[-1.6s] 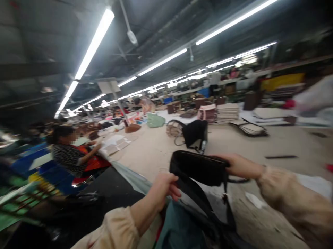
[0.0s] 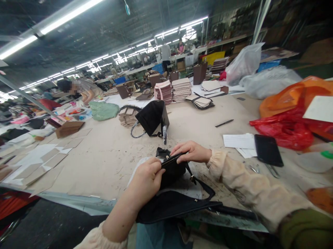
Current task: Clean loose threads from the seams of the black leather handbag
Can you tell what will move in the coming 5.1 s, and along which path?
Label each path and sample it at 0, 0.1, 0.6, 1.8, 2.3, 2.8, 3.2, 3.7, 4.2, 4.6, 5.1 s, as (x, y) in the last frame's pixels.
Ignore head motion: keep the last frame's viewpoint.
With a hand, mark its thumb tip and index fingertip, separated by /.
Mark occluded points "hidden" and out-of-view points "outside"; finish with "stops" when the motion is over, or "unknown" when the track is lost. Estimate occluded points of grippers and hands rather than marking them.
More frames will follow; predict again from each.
right hand: (178, 163)/(171, 158) (178, 163)/(171, 158) (175, 162)/(172, 160) (178, 154)/(174, 155) (179, 152)/(174, 153) (174, 165)/(173, 160) (174, 161)/(174, 161) (174, 160)/(175, 162) (173, 160)/(176, 163) (174, 162)/(173, 162) (166, 165)/(169, 165)

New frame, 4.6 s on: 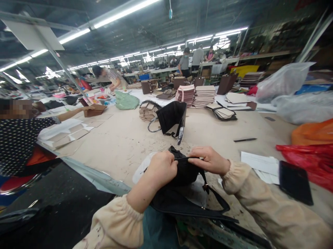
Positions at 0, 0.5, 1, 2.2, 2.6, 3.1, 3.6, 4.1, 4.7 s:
black leather handbag: (185, 186) (185, 186) (180, 186) (180, 186) (179, 186) (179, 184) stops
left hand: (176, 161)/(173, 167) (176, 162)/(172, 169) (169, 163)/(163, 171) (167, 160)/(164, 167) (167, 162)/(163, 168) (166, 161)/(162, 169) (167, 161)/(163, 169) (165, 168)/(160, 172) (160, 161)/(156, 169)
right hand: (191, 161)/(188, 162) (182, 162)/(183, 163) (182, 161)/(184, 162) (182, 161)/(178, 154) (177, 159)/(176, 160) (179, 163)/(176, 156) (179, 161)/(182, 160) (173, 160)/(175, 160) (173, 160)/(176, 159)

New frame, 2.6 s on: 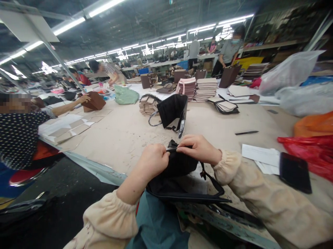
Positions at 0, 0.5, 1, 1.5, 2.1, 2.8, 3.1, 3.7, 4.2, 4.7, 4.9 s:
left hand: (168, 153)/(164, 159) (167, 152)/(163, 160) (168, 152)/(164, 160) (166, 158)/(161, 163) (161, 152)/(157, 159) (163, 160)/(158, 169) (160, 155)/(155, 164) stops
right hand: (178, 150)/(177, 151) (180, 154)/(177, 147) (181, 151)/(183, 151) (174, 151)/(176, 151) (174, 151)/(177, 151) (175, 153)/(179, 153) (174, 153)/(178, 153) (174, 152)/(180, 153) (166, 153)/(169, 153) (171, 153)/(175, 155) (174, 152)/(178, 154)

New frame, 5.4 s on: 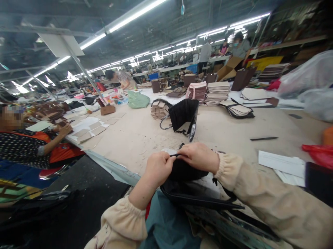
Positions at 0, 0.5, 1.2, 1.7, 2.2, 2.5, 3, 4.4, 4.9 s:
black leather handbag: (191, 183) (191, 180) (190, 180) (190, 181) (190, 180) (190, 178) (190, 177) (205, 179) (205, 180)
left hand: (174, 157)/(169, 167) (167, 159)/(166, 166) (165, 158)/(164, 165) (165, 159)/(164, 166) (165, 157)/(164, 164) (165, 156)/(164, 163) (165, 157)/(164, 163) (184, 148)/(181, 152) (183, 146)/(180, 151)
right hand: (180, 158)/(181, 157) (179, 154)/(184, 155) (179, 155)/(185, 158) (173, 158)/(178, 157) (176, 155)/(175, 156) (185, 153)/(186, 152) (183, 153)/(187, 153) (194, 152)/(198, 157) (193, 153)/(198, 159)

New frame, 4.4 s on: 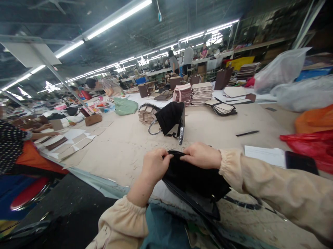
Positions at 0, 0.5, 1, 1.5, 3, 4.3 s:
black leather handbag: (195, 185) (195, 186) (194, 186) (195, 186) (195, 208) (191, 209)
left hand: (171, 155)/(168, 159) (171, 153)/(168, 158) (170, 152)/(168, 156) (173, 160)/(169, 150) (164, 167)/(164, 164) (159, 167)/(160, 169)
right hand: (181, 158)/(187, 162) (180, 160)/(187, 164) (176, 154)/(182, 158) (178, 151)/(183, 154) (179, 160)/(184, 164) (174, 163)/(179, 167)

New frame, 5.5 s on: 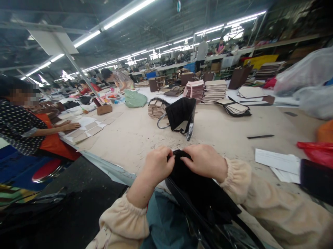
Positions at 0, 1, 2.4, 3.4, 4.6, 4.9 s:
right hand: (183, 157)/(188, 158) (181, 151)/(185, 156) (179, 152)/(184, 156) (180, 152)/(178, 152) (177, 152)/(179, 155) (177, 152)/(182, 156)

